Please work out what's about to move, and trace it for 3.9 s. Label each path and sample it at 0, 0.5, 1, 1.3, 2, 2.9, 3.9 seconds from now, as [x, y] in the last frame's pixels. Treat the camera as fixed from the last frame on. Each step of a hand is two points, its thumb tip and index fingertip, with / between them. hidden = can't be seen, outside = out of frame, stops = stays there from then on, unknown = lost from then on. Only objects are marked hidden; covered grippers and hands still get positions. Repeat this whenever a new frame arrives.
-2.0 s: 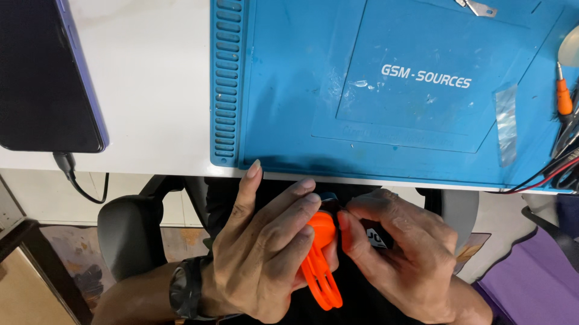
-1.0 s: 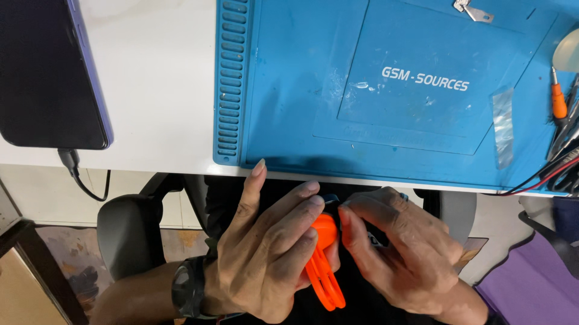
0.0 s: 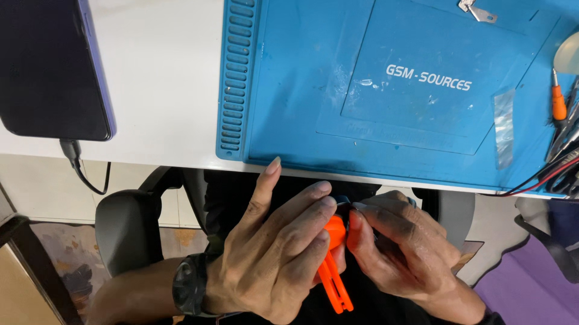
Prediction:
orange suction cup lifter: [332, 255] [334, 255] [336, 256] [337, 257] [337, 260] [339, 269] [341, 246]
black phone with blue frame: [343, 209] [347, 210] [348, 211] [347, 211] [347, 214] [352, 222] [347, 203]
left hand: [343, 257]/[327, 243] [328, 247]/[329, 246] [350, 252]/[331, 244] [333, 249]/[331, 243] [333, 250]/[331, 247] [335, 259]/[331, 260] [356, 253]/[334, 226]
right hand: [354, 215]/[364, 208] [361, 218]/[367, 209] [375, 219]/[374, 205] [365, 212]/[366, 201] [365, 213]/[371, 204] [366, 224]/[370, 209] [411, 118]/[430, 123]

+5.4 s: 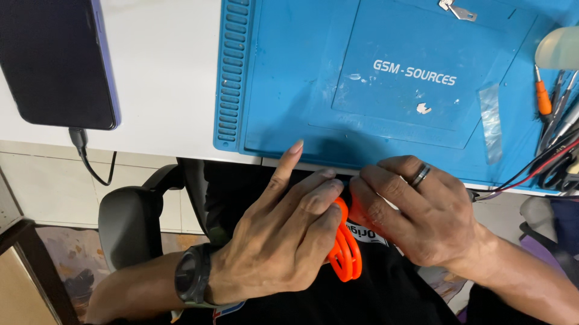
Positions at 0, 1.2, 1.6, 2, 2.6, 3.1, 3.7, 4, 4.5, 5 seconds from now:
orange suction cup lifter: [342, 237] [349, 238] [350, 239] [330, 242] [335, 256] [334, 254] [333, 257] [335, 261] [337, 267] [351, 277]
black phone with blue frame: [346, 191] [354, 193] [356, 196] [353, 207] [356, 216] [351, 216] [354, 217] [356, 219] [362, 226] [360, 228]
left hand: [329, 217]/[335, 211] [343, 221]/[345, 212] [343, 219]/[343, 215] [356, 244]/[328, 224] [353, 258]/[325, 231] [338, 211]/[325, 224] [350, 254]/[325, 241] [362, 284]/[327, 240] [362, 282]/[329, 252] [356, 245]/[341, 258]
right hand: [347, 199]/[357, 185] [360, 196]/[363, 186] [386, 163]/[391, 174] [417, 134]/[425, 124] [381, 231]/[370, 204] [382, 231]/[361, 199] [373, 233]/[368, 208] [373, 234]/[371, 212] [393, 222]/[379, 196] [365, 238]/[366, 217]

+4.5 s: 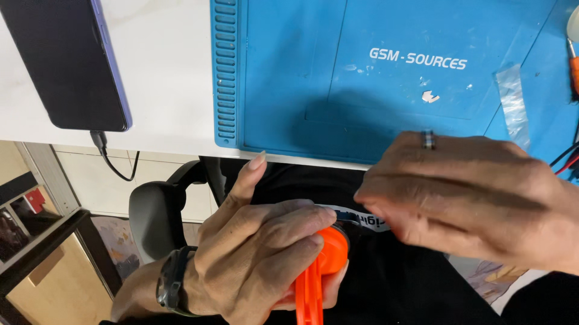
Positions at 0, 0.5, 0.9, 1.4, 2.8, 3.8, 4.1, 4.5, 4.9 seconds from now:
orange suction cup lifter: [318, 263] [332, 273] [328, 274] [334, 279] [361, 285] [357, 286] [344, 290] [350, 292] [365, 292]
black phone with blue frame: [346, 222] [350, 224] [344, 229] [347, 225] [367, 227] [374, 246] [370, 261] [377, 263] [381, 263]
left hand: [344, 279]/[311, 247] [339, 241]/[323, 254] [331, 237]/[317, 252] [323, 229]/[323, 253] [345, 233]/[349, 248] [360, 267]/[336, 281] [351, 289]/[331, 287] [357, 294]/[331, 290] [360, 297]/[345, 285]
right hand: [380, 218]/[365, 192] [360, 234]/[363, 213] [377, 232]/[365, 206] [365, 233]/[368, 207] [376, 246]/[421, 239] [385, 258]/[454, 254] [384, 280]/[450, 256] [399, 278]/[413, 225] [404, 268]/[381, 234]

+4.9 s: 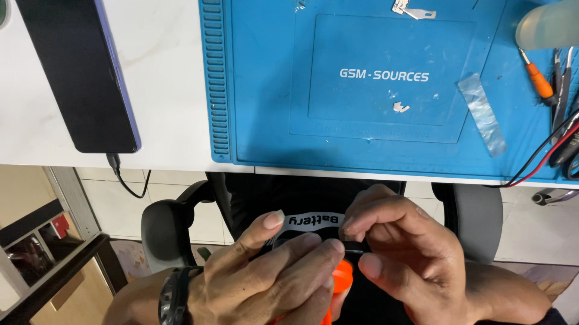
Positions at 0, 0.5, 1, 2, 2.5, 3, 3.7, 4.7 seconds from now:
orange suction cup lifter: [338, 284] [336, 286] [333, 273] [294, 252] [276, 265] [278, 276] [281, 275] [295, 277]
black phone with blue frame: [352, 256] [352, 257] [354, 238] [318, 224] [297, 240] [297, 247] [299, 246] [317, 252]
needle-tip squeeze bottle: [551, 26] [551, 26] [551, 26] outside outside [423, 254] [431, 253] outside
left hand: [334, 288]/[322, 279] [334, 294]/[314, 289] [343, 270]/[318, 262] [324, 251]/[291, 226] [307, 265]/[274, 237] [306, 276]/[275, 251] [313, 282]/[276, 251] [322, 273]/[293, 253]
right hand: [370, 259]/[351, 230] [394, 242]/[359, 238] [394, 230]/[374, 223] outside/[569, 26] outside [414, 271]/[424, 218] [424, 266]/[433, 216] [515, 14]/outside

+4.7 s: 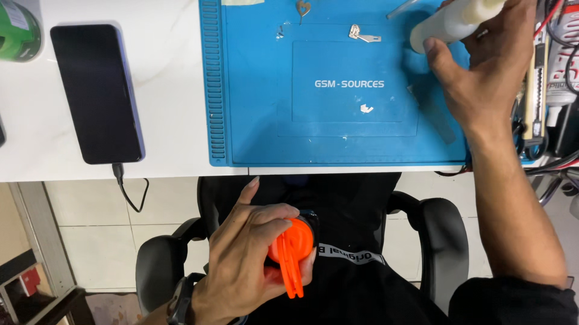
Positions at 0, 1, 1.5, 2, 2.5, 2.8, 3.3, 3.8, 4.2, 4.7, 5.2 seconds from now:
orange suction cup lifter: [291, 250] [285, 267] [278, 277] [282, 275] [280, 279] [283, 286] [283, 287] [289, 287] [294, 291] [294, 282] [307, 278]
black phone with blue frame: [308, 227] [305, 244] [299, 252] [303, 250] [299, 252] [302, 259] [301, 259] [304, 259] [309, 260] [316, 254] [330, 251]
needle-tip squeeze bottle: [448, 24] [439, 32] stops
cream utility knife: [536, 97] [536, 97] [536, 97] [542, 75] [451, 163] [379, 232] [377, 225] [388, 226] [390, 224] [541, 164] [530, 69]
left hand: [315, 248]/[289, 226] [315, 263]/[280, 241] [309, 269]/[276, 249] [313, 271]/[279, 249] [306, 279]/[277, 258] [307, 288]/[279, 268] [306, 292]/[281, 267] [312, 302]/[285, 267] [313, 300]/[291, 273] [319, 274]/[292, 257] [336, 271]/[301, 250]
right hand: [431, 38]/[482, 1] [490, 77]/[502, 75] [382, 42]/[373, 21] [540, 48]/[547, 37] [444, 255]/[444, 271] [352, 244]/[326, 241] [357, 229]/[321, 238] [362, 230]/[327, 235] [356, 229]/[330, 228] outside/[569, 122] outside

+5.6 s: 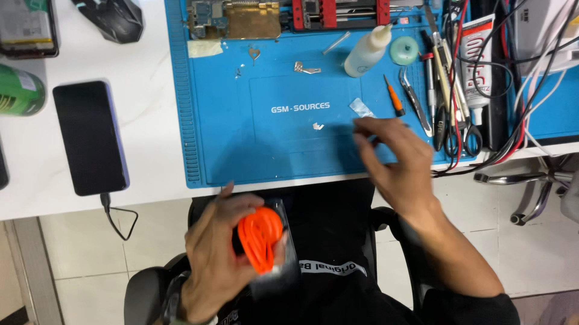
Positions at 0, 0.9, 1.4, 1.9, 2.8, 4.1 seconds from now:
orange suction cup lifter: [260, 237] [87, 237] [209, 198] [242, 157] [233, 136] [232, 141]
black phone with blue frame: [276, 253] [152, 241] [234, 219] [257, 166] [256, 132] [248, 130]
left hand: [286, 229]/[252, 207] [133, 212]/[68, 222] [241, 189]/[194, 173] [267, 152]/[231, 140] [226, 129]/[232, 137] [224, 133]/[232, 142]
right hand: [364, 133]/[363, 120] [260, 246]/[246, 224] [325, 127]/[326, 100] [311, 130]/[313, 103] [278, 142]/[295, 114] [264, 136]/[272, 125]

